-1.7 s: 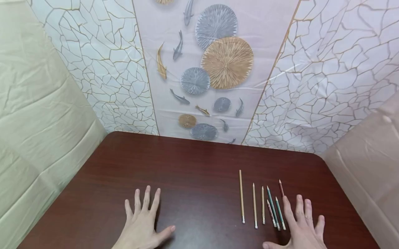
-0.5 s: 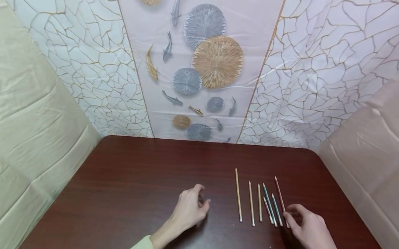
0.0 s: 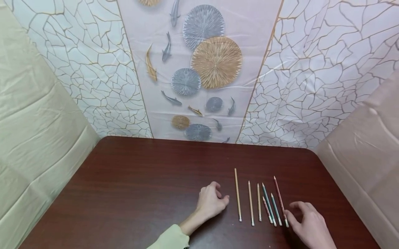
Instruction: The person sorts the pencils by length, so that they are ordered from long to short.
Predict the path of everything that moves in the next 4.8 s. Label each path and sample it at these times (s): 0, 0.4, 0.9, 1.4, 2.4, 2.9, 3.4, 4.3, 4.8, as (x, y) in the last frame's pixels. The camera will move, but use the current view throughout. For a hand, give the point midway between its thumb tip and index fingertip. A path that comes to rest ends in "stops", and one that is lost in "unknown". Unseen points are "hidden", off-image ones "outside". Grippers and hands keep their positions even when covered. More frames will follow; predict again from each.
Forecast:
long unsharpened yellow pencil: (238, 194) (238, 194) (238, 194) (238, 194) (238, 194) (237, 194) (237, 194) (210, 191) (189, 191)
long red pencil: (281, 201) (281, 201) (281, 201) (281, 201) (281, 200) (281, 200) (282, 199) (272, 194) (248, 190)
left hand: (228, 191) (236, 191) (240, 190) (243, 191) (242, 192) (241, 193) (241, 194) (214, 188) (194, 187)
right hand: (291, 208) (296, 205) (290, 198) (289, 199) (287, 199) (285, 199) (286, 200) (277, 195) (257, 192)

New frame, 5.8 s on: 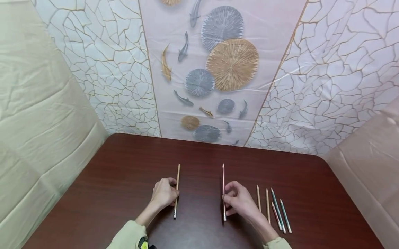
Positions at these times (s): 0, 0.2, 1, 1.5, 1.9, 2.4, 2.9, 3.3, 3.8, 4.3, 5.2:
long red pencil: (224, 192) (218, 193) (198, 193) (192, 191) (188, 192) (185, 193) stops
right hand: (227, 193) (221, 194) (203, 195) (196, 194) (192, 194) (189, 194) stops

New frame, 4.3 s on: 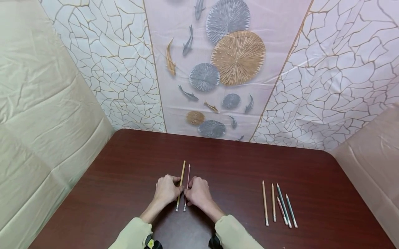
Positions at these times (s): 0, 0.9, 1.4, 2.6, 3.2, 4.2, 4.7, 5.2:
left hand: (186, 181) (184, 180) (190, 179) (223, 195) (237, 198) (254, 199) (260, 199) (264, 200)
right hand: (191, 189) (193, 191) (199, 192) (229, 200) (252, 202) (290, 202) (296, 203) (298, 204)

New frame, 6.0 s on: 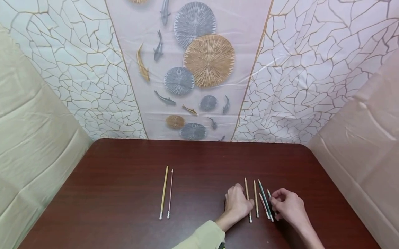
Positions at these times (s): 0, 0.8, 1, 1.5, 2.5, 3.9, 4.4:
medium sharpened yellow pencil: (248, 199) (248, 198) (249, 198) (247, 198) (247, 199) (241, 199) (232, 199)
longer teal pencil: (266, 200) (266, 200) (266, 200) (266, 200) (266, 199) (266, 197) (256, 196)
left hand: (251, 195) (252, 196) (252, 197) (251, 198) (251, 196) (244, 194) (235, 192)
right hand: (274, 198) (273, 197) (273, 198) (273, 197) (270, 199) (269, 198) (260, 196)

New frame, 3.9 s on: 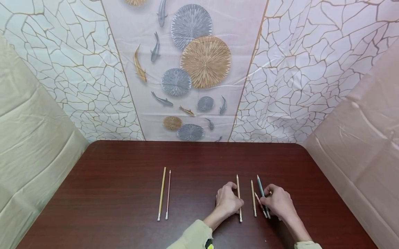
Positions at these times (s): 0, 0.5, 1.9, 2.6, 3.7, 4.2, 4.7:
medium sharpened yellow pencil: (239, 198) (230, 197) (201, 195) (188, 193) (180, 193) stops
longer teal pencil: (263, 196) (253, 195) (228, 194) (222, 193) (210, 194) (206, 197) (202, 196)
left hand: (242, 193) (233, 192) (205, 190) (192, 189) (184, 188) (183, 192) (182, 194)
right hand: (266, 197) (257, 195) (233, 196) (226, 195) (214, 196) (210, 198) (207, 198)

